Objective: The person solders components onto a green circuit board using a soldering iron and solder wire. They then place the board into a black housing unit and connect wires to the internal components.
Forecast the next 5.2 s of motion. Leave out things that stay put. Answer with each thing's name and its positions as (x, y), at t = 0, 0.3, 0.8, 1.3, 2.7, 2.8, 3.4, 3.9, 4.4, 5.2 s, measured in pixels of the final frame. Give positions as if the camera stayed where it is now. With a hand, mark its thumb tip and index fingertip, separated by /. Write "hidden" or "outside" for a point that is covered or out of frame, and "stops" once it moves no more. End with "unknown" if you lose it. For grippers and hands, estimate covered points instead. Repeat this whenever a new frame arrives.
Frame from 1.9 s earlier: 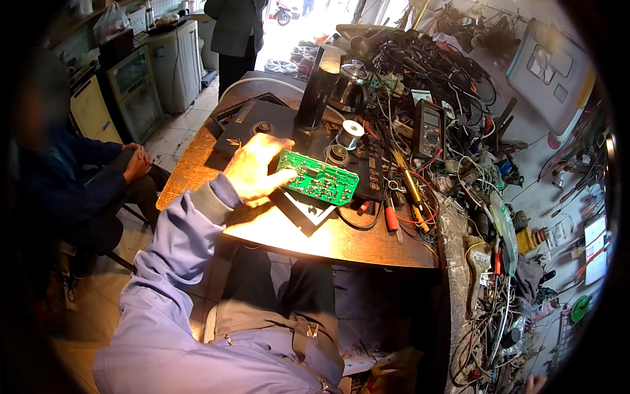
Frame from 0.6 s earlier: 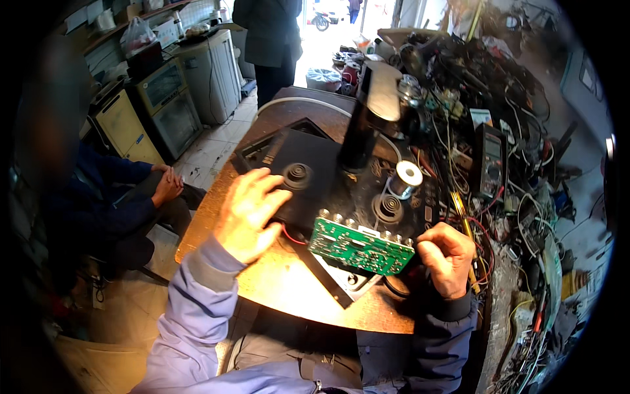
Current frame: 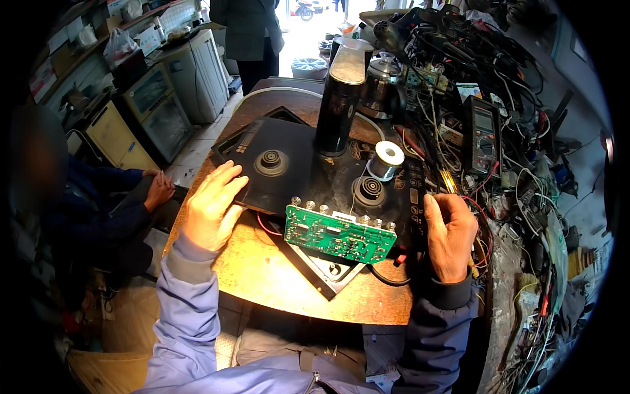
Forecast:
green circuit board: (340, 234) (340, 234) (340, 234) (340, 234) (349, 237) (356, 233) (370, 238) (364, 240) (364, 242) (355, 241)
black top panel with spout: (320, 177) (320, 177) (320, 177) (320, 177) (339, 133) (340, 126) (331, 143) stops
solder wire spool: (386, 160) (386, 160) (481, 156) hidden (520, 244) stops
left hand: (236, 208)/(244, 179) (237, 208)/(244, 179) (240, 207)/(247, 182) (240, 204)/(247, 178) (252, 129)/(258, 105) (256, 124)/(260, 101) (254, 146)/(250, 121) (252, 150)/(247, 126) stops
right hand: (427, 201)/(433, 204) (402, 181)/(419, 155) (475, 165)/(493, 143) (520, 221)/(538, 207) (399, 241)/(404, 233) (404, 233)/(410, 225) (412, 223)/(413, 202) (394, 235)/(406, 197) (397, 232)/(406, 202) (398, 240)/(384, 217)

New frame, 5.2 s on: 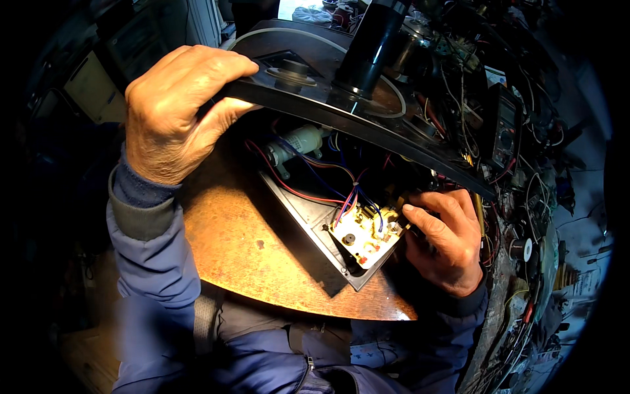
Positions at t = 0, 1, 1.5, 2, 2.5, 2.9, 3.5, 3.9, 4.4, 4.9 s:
green circuit board: (374, 230) (379, 231) (362, 231) (356, 237) (370, 224) stops
black top panel with spout: (352, 106) (350, 111) (344, 110) (341, 130) (342, 137) (338, 130) (326, 138) (330, 119) (318, 115) (319, 113)
left hand: (255, 103)/(250, 62) (255, 109)/(252, 68) (255, 113)/(248, 66) (240, 139)/(238, 95) (247, 155)/(238, 117) (243, 169)/(231, 135) (262, 213)/(260, 200) (221, 162)/(172, 169) (256, 203)/(247, 191) (362, 199)/(389, 167)
right hand: (416, 229)/(410, 205) (410, 225)/(408, 210) (400, 233)/(390, 216) (400, 250)/(386, 222) (465, 205)/(479, 193) (464, 173)/(459, 171) (459, 145)/(450, 145) (481, 151)/(479, 145) (476, 155)/(474, 150) (462, 164)/(463, 156)

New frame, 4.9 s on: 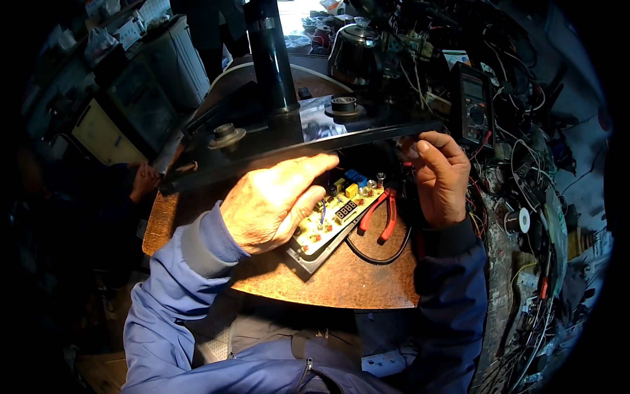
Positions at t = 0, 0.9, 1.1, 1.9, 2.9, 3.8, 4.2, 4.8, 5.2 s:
green circuit board: (337, 210) (331, 213) (331, 211) (330, 214) (323, 208) (335, 208) (339, 210) (327, 213) (327, 211)
black top panel with spout: (287, 130) (280, 135) (280, 134) (282, 139) (281, 124) (285, 117) (290, 117) stops
left hand: (313, 191)/(330, 160) (303, 258)/(330, 161) (304, 257)/(330, 161) (306, 248)/(332, 168) (260, 174)/(293, 161) (326, 238)/(354, 183) (329, 247)/(360, 181) (335, 190)/(358, 167) (328, 190)/(352, 169)
right hand: (415, 145)/(415, 138) (383, 198)/(379, 178) (384, 194)/(382, 174) (381, 197)/(375, 168) (416, 138)/(403, 122) (411, 134)/(395, 117) (406, 130)/(391, 115) (404, 135)/(390, 120) (403, 135)/(390, 123)

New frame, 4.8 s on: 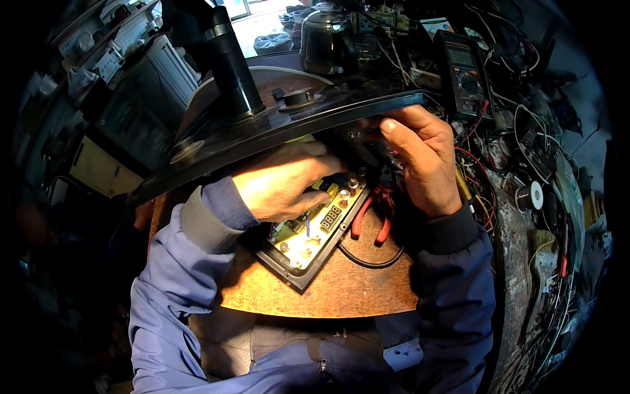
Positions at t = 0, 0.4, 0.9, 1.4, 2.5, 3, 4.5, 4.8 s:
black top panel with spout: (254, 130) (256, 130) (249, 136) (252, 138) (269, 130) (273, 140) (269, 132) (270, 132)
left hand: (322, 194)/(342, 165) (314, 194)/(337, 168) (329, 195)/(348, 168) (332, 190)/(344, 174) (321, 204)/(335, 180) (324, 214)/(327, 177) (314, 197)/(318, 162) (324, 205)/(328, 174)
right hand: (384, 123)/(366, 109) (383, 124)/(366, 112) (402, 120)/(381, 113) (407, 119)/(385, 114) (396, 107)/(408, 84) (398, 145)/(387, 99) (387, 121)/(377, 84) (385, 119)/(377, 85)

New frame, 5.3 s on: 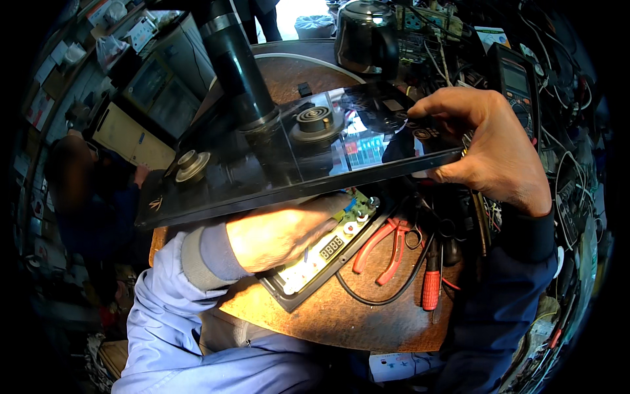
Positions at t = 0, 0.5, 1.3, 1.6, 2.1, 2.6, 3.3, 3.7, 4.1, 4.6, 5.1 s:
black top panel with spout: (271, 156) (275, 153) (274, 135) (267, 126) (276, 133) (278, 146) (275, 134) (273, 132) (266, 132) (252, 137) (252, 137)
small screw: hidden hidden hidden hidden hidden hidden hidden hidden hidden (318, 215) (314, 200)
left hand: (325, 233)/(345, 207) (223, 277)/(226, 264) (184, 188)/(170, 166) (179, 175)/(155, 157) (176, 178)/(153, 163) (179, 189)/(150, 170) (181, 179)/(155, 165) (186, 181)/(161, 168) (278, 229)/(279, 223) (315, 225)/(311, 201) (308, 208)/(305, 196)
right hand: (425, 170)/(418, 117) (430, 169)/(420, 117) (442, 135)/(431, 99) (448, 122)/(444, 81) (415, 143)/(412, 130) (401, 145)/(384, 125) (413, 161)/(403, 135) (406, 171)/(387, 155) (386, 165)/(371, 153) (321, 217)/(322, 216) (314, 199)/(310, 201)

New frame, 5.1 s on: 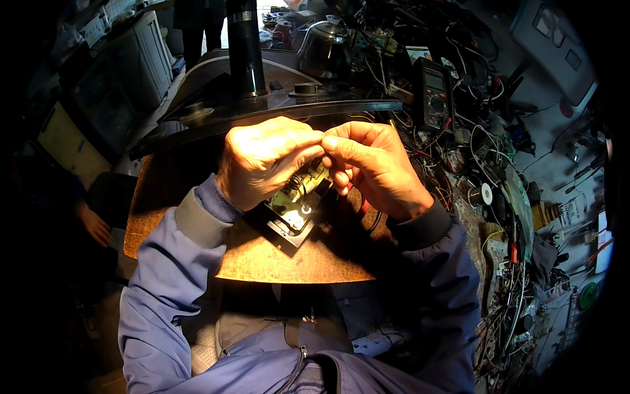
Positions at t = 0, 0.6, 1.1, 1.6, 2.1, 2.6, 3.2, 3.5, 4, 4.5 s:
red-handled screwdriver: hidden (394, 205) (433, 207) (410, 178) (401, 174) (399, 170) (397, 176) (395, 175) (396, 177) (403, 184)
small screw: (323, 141) hidden hidden (325, 153) (322, 153) (320, 157) stops
left hand: (315, 151)/(320, 137) (311, 151)/(310, 139) (315, 155)/(314, 142) (317, 160)/(315, 145) (316, 161)/(317, 146) (312, 164)/(313, 151) (310, 165)/(314, 149) (310, 165)/(314, 151) (310, 164)/(311, 150) (306, 155)/(309, 148)
right hand: (327, 137)/(317, 145) (394, 219)/(408, 214) (447, 213)/(450, 202) (448, 187)/(444, 168) (437, 182)/(433, 164) (429, 172)/(432, 155) (426, 172)/(424, 163) (425, 170)/(425, 159) (422, 182)/(431, 159) (427, 191)/(435, 164)

